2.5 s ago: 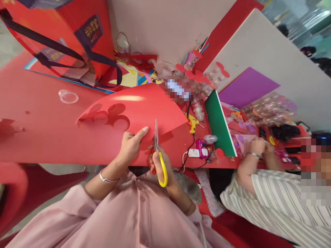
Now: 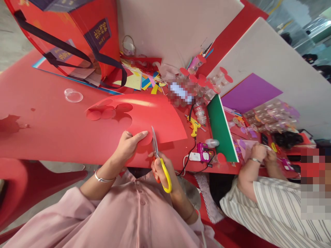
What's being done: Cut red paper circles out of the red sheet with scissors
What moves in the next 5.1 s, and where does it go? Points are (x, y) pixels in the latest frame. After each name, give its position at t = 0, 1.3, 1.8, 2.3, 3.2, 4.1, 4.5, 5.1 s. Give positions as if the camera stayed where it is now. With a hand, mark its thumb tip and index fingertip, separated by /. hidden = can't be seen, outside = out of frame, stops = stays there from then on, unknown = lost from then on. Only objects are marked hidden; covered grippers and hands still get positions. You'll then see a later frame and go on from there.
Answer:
scissors with yellow and orange handles: (158, 157) (156, 157) (157, 157) (158, 159) (157, 158) (158, 152) (154, 150) (148, 148)
red paper sheet with circular cutouts: (145, 119) (144, 121) (145, 122) (146, 124) (148, 122) (154, 121) (152, 123) (147, 121)
left hand: (150, 131)/(140, 142) (147, 131)/(141, 139) (148, 132)/(143, 137) (148, 133)/(143, 137) (148, 132)/(142, 136) (143, 128)/(145, 132) (149, 136)/(144, 134) (137, 130)/(128, 139)

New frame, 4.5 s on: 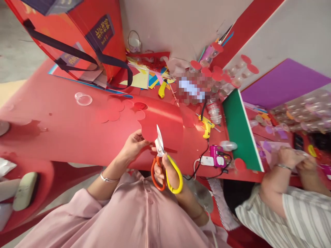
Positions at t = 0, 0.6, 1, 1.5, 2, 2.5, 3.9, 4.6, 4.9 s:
scissors with yellow and orange handles: (160, 156) (154, 153) (156, 155) (157, 154) (157, 149) stops
left hand: (155, 140)/(150, 137) (143, 133)/(133, 142) (148, 132)/(144, 141) (151, 133)/(145, 140) (151, 135)/(145, 143) (151, 135)/(144, 141) (152, 136)/(145, 142) (150, 134)/(144, 142) (150, 134)/(144, 142)

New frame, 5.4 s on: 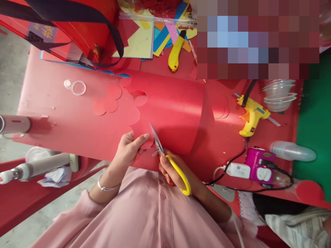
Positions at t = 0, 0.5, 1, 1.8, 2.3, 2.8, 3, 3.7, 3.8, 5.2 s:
scissors with yellow and orange handles: (163, 154) (163, 154) (164, 153) (165, 152) (166, 153) (166, 153) (166, 153) (167, 154) (167, 154) (150, 169)
red paper sheet with circular cutouts: (165, 115) (166, 115) (167, 116) (168, 117) (169, 117) (169, 117) (170, 118) (171, 118) (171, 118) (167, 129)
left hand: (151, 134)/(144, 144) (151, 134)/(144, 144) (150, 134)/(143, 143) (151, 135)/(146, 141) (151, 135)/(147, 140) (152, 136)/(147, 140) (152, 136)/(146, 142) (151, 136)/(147, 140) (150, 136)/(146, 141) (137, 140)/(130, 141)
right hand: (161, 153)/(151, 160) (160, 153)/(155, 164) (160, 153)/(158, 164) (162, 152)/(163, 165) (162, 152)/(162, 164) (162, 153)/(162, 165) (162, 153)/(163, 165) (160, 156)/(165, 166) (160, 155)/(165, 166) (143, 172)/(142, 178)

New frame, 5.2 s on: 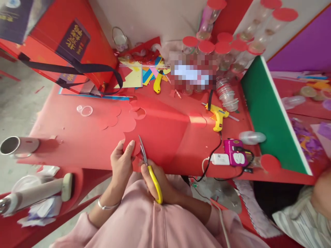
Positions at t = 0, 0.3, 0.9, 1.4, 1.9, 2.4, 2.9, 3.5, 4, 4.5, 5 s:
scissors with yellow and orange handles: (146, 163) (139, 168) (138, 169) (144, 164) (145, 163) (147, 162) (145, 163) (143, 166) (141, 166) (141, 164) (140, 168)
red paper sheet with circular cutouts: (158, 131) (151, 139) (161, 139) (169, 135) (170, 135) (171, 136) (169, 136) (168, 138) (159, 136) (161, 128) (168, 142)
left hand: (135, 140)/(129, 144) (124, 140)/(123, 142) (125, 142)/(125, 143) (133, 140)/(130, 145) (134, 139)/(133, 141) (136, 139)/(136, 142) (134, 140)/(135, 141) (130, 142)/(133, 141) (130, 144)/(129, 145) (119, 148)/(115, 150) (127, 146)/(125, 155)
right hand: (141, 162)/(141, 173) (131, 169)/(132, 175) (134, 172)/(131, 178) (140, 167)/(137, 173) (142, 165)/(138, 171) (144, 165)/(139, 170) (143, 166)/(140, 173) (138, 169)/(136, 172) (136, 169)/(134, 172) (135, 167)/(131, 164) (133, 172)/(133, 174)

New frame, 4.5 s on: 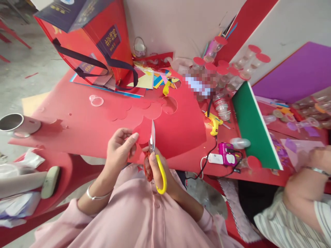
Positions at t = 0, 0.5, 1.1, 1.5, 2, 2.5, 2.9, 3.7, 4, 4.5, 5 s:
red paper sheet with circular cutouts: (177, 121) (182, 132) (179, 131) (177, 131) (176, 128) (172, 127) (169, 127) (166, 128) (165, 129) (166, 133) (164, 134)
left hand: (139, 132)/(131, 136) (147, 132)/(141, 141) (144, 130)/(139, 139) (144, 130)/(138, 139) (140, 128)/(137, 136) (140, 127)/(134, 136) stops
right hand: (151, 151)/(142, 152) (151, 155)/(144, 161) (148, 152)/(143, 160) (148, 150)/(143, 159) (148, 149)/(142, 153) stops

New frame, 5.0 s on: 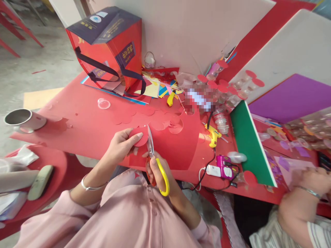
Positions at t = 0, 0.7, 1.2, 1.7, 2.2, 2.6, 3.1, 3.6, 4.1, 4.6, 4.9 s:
red paper sheet with circular cutouts: (169, 143) (169, 144) (170, 145) (170, 146) (172, 147) (175, 148) (176, 148) stops
left hand: (144, 134)/(138, 142) (144, 135)/(138, 142) (145, 135)/(138, 141) (143, 132)/(140, 140) (147, 133)/(143, 141) (148, 132)/(144, 140) (149, 133)/(144, 140) (149, 134)/(143, 140) (148, 133)/(144, 141) (148, 133)/(143, 140) (148, 133)/(142, 139)
right hand: (151, 155)/(143, 159) (152, 156)/(144, 161) (153, 158)/(145, 161) (153, 157)/(144, 159) (154, 155)/(147, 158) (154, 154)/(148, 161) (154, 154)/(149, 162) (154, 155)/(147, 159) stops

